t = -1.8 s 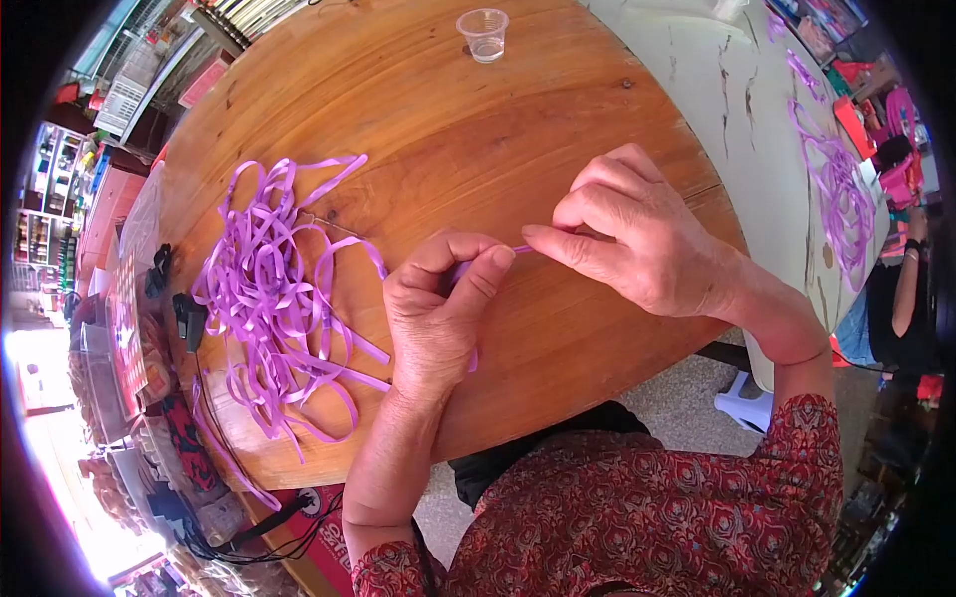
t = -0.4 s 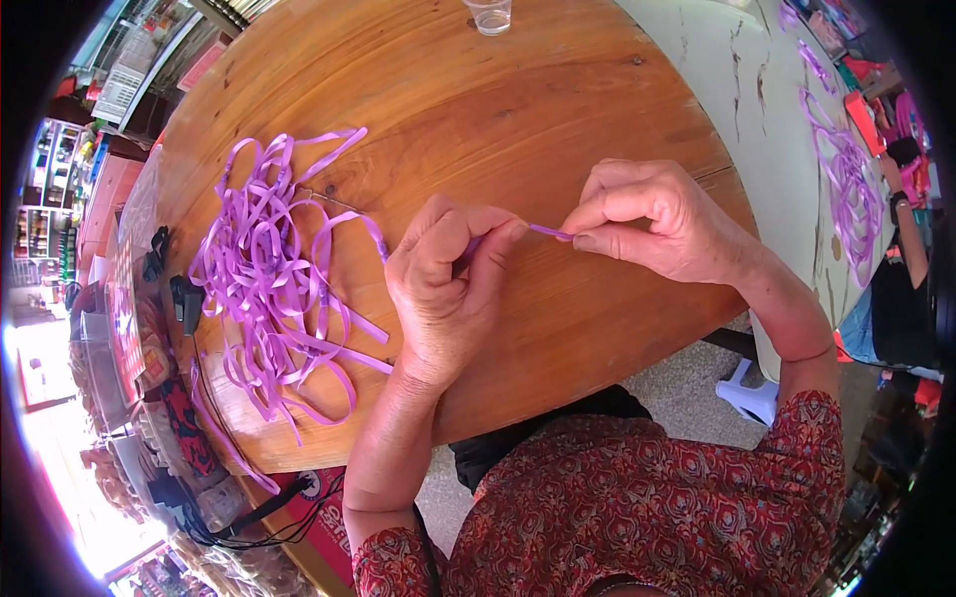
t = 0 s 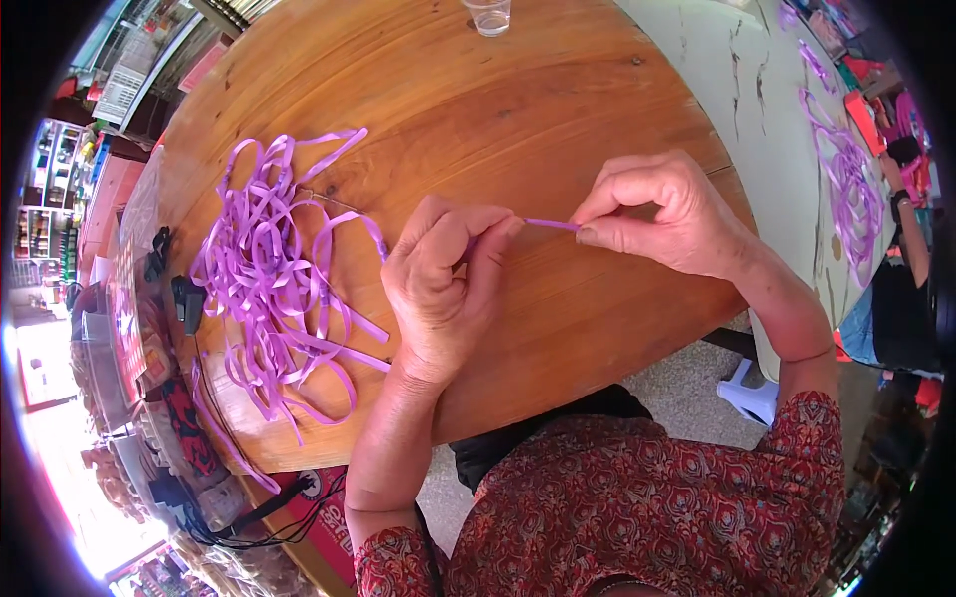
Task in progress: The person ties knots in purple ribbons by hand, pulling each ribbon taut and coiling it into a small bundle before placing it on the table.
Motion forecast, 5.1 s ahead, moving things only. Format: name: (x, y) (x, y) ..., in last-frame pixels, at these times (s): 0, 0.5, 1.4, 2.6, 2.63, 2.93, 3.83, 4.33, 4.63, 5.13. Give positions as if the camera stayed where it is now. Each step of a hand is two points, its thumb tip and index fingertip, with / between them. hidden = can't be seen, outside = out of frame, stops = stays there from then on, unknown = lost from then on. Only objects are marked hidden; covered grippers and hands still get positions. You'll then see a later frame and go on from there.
purple satin ribbon: (475, 243) (478, 231) (497, 195) (468, 225) (467, 225) (475, 204) (503, 219) (510, 219) (482, 238) (494, 203)
left hand: (505, 222)/(501, 221) (508, 223)/(505, 205) (495, 212)/(498, 203) (500, 215)/(497, 211) (497, 214)/(494, 209) (476, 210)/(480, 206) (499, 226)/(499, 214) (507, 217)/(505, 212) (519, 227)/(515, 220) (493, 210)/(490, 206)
right hand: (592, 235)/(583, 224) (537, 230)/(511, 216) (521, 219)/(503, 188) (531, 219)/(521, 185) (532, 224)/(524, 188) (517, 228)/(517, 197) (530, 228)/(536, 220) (548, 227)/(524, 198) (559, 207)/(549, 200) (540, 213)/(535, 185)

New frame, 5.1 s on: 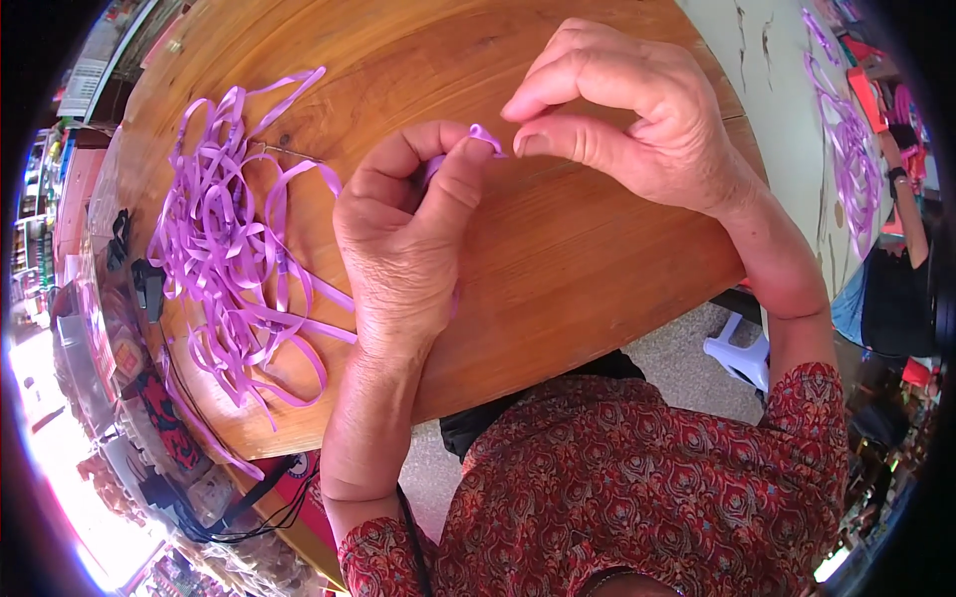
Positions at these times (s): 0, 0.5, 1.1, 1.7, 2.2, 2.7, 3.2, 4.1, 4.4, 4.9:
purple satin ribbon: (478, 137) (483, 137) (507, 150) (482, 134) (488, 127) (454, 279) (407, 68) (401, 87) (410, 99) (411, 95)
left hand: (477, 145)/(474, 141) (474, 150)/(473, 138) (505, 155)/(499, 145) (480, 145)/(475, 141) (472, 141)/(474, 132) (475, 131)/(476, 118) (384, 91)/(389, 96) (381, 109)/(385, 109) (391, 111)/(390, 107) (388, 114)/(385, 115)
right hand: (537, 148)/(532, 114) (521, 148)/(513, 133) (535, 114)/(531, 114) (529, 162)/(532, 134) (521, 142)/(521, 116) (513, 154)/(481, 103) outside outside (444, 106)/(420, 85) (501, 25)/(474, 3)

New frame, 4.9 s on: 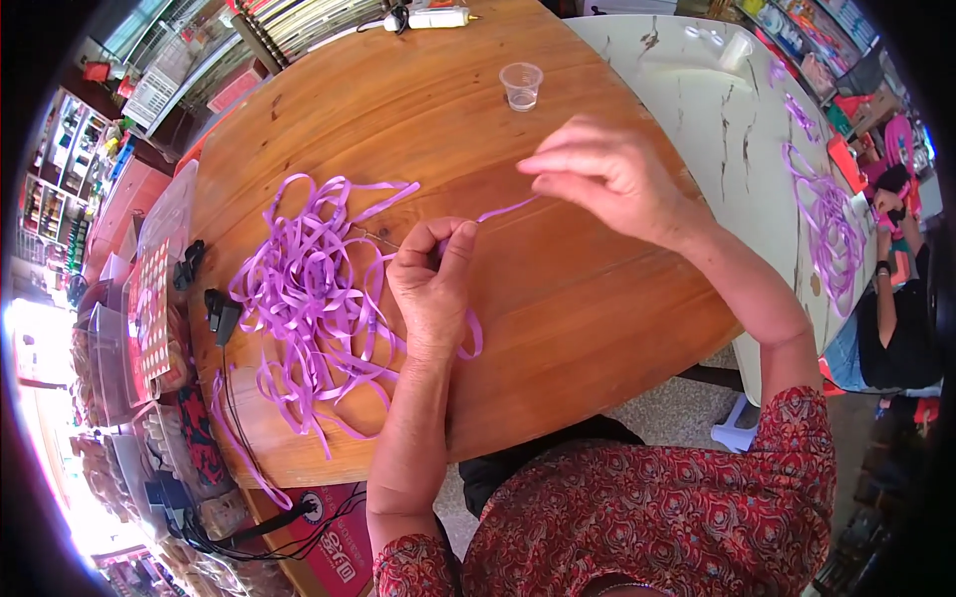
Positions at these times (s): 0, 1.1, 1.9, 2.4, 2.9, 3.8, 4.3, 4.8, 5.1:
purple satin ribbon: (484, 218) (490, 205) (484, 218) (499, 241) (522, 256) (494, 255) (508, 235) (515, 237) (519, 242)
left hand: (467, 228)/(465, 229) (484, 229)/(479, 218) (491, 228)/(490, 228) (496, 239)/(502, 237) (520, 257)/(514, 249) (520, 249)/(518, 241) (506, 245)/(503, 242) (516, 255)/(513, 246) (521, 260)/(516, 251)
right hand: (546, 180)/(532, 164) (513, 226)/(483, 206) (510, 231)/(498, 208) (520, 240)/(495, 226) (534, 240)/(499, 214) (519, 223)/(520, 227) (527, 230)/(515, 219) (533, 240)/(521, 218) (538, 250)/(527, 226)

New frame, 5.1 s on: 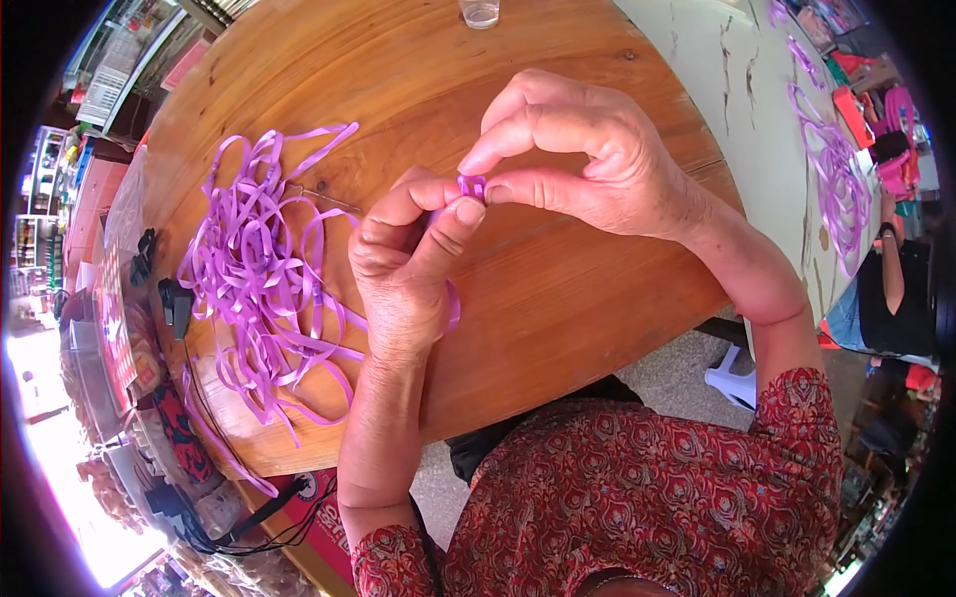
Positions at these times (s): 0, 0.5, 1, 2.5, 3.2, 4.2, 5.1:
purple satin ribbon: (471, 187) (480, 197) (483, 189) (426, 227) (460, 186) (452, 179) (483, 291)
left hand: (477, 209)/(469, 198) (486, 212)/(477, 200) (495, 216)/(486, 187) (468, 207)/(467, 203) (444, 203)/(443, 199) (430, 189)/(429, 193) (91, 336)/(102, 299)
right hand: (497, 195)/(479, 166) (506, 198)/(498, 181) (517, 185)/(516, 176) (514, 203)/(492, 175) (511, 201)/(466, 141) (503, 183)/(493, 159) (557, 292)/(529, 269)

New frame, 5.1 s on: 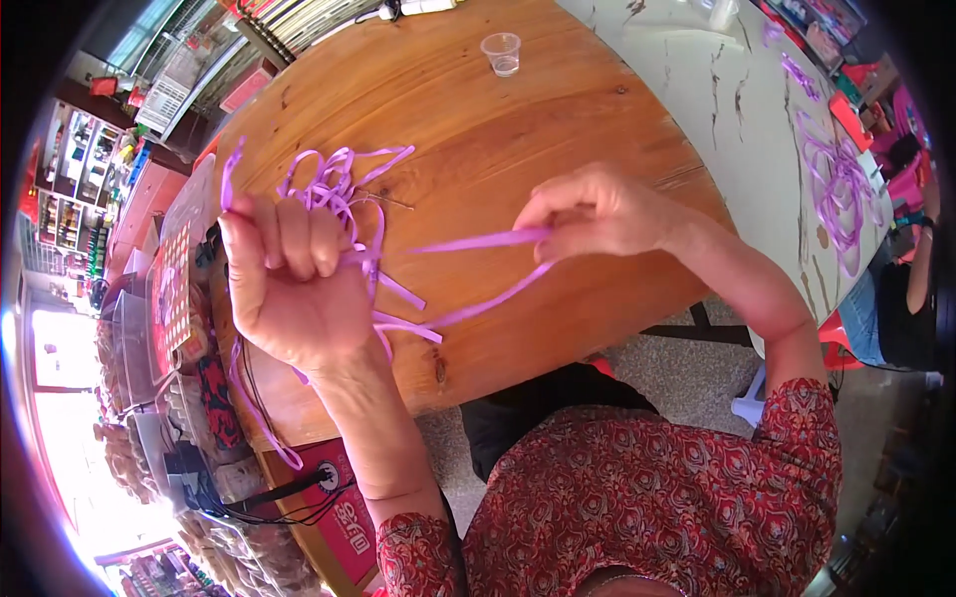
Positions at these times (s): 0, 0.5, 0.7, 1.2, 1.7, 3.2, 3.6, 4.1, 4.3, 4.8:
purple satin ribbon: (478, 242) (507, 211) (548, 211) (551, 191) (467, 198) (498, 173) (485, 177) (474, 195) stops
left hand: (217, 227)/(242, 202) (294, 219)/(271, 218) (438, 181)/(401, 152) (532, 195)/(532, 195) (561, 186)/(567, 174) (575, 210)/(578, 211) (570, 214)/(567, 211) (563, 203)/(564, 192) (562, 199)/(562, 189) (561, 196)/(560, 191)
right hand: (545, 268)/(525, 251) (611, 201)/(596, 193) (597, 209)/(583, 204) (641, 165)/(629, 157) (587, 179)/(573, 160) (604, 206)/(590, 180) (623, 205)/(620, 195) (597, 213)/(577, 202) (585, 201)/(564, 183) (581, 200)/(573, 181)

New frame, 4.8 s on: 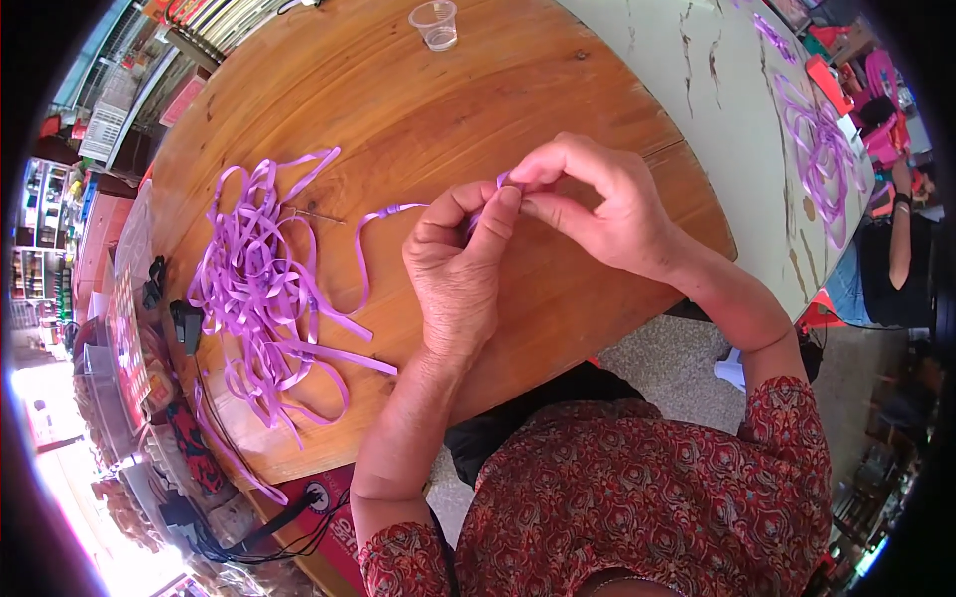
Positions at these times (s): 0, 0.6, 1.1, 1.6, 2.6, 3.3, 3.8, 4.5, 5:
purple satin ribbon: (400, 209) (406, 211) (404, 213) (405, 210) (420, 208) (425, 205) stops
left hand: (506, 195)/(505, 190) (515, 208)/(520, 207) (517, 216)/(516, 215) (504, 206)/(501, 200) (517, 217)/(511, 207) (519, 231)/(510, 210) (513, 231)/(506, 211) (535, 234)/(528, 209) (516, 232)/(512, 224)
right hand: (533, 198)/(520, 176) (548, 219)/(523, 196) (541, 219)/(514, 183) (532, 208)/(529, 177) (533, 197)/(536, 196) (536, 205)/(535, 197) (541, 212)/(539, 199) (556, 200)/(557, 194) (563, 186)/(570, 181)

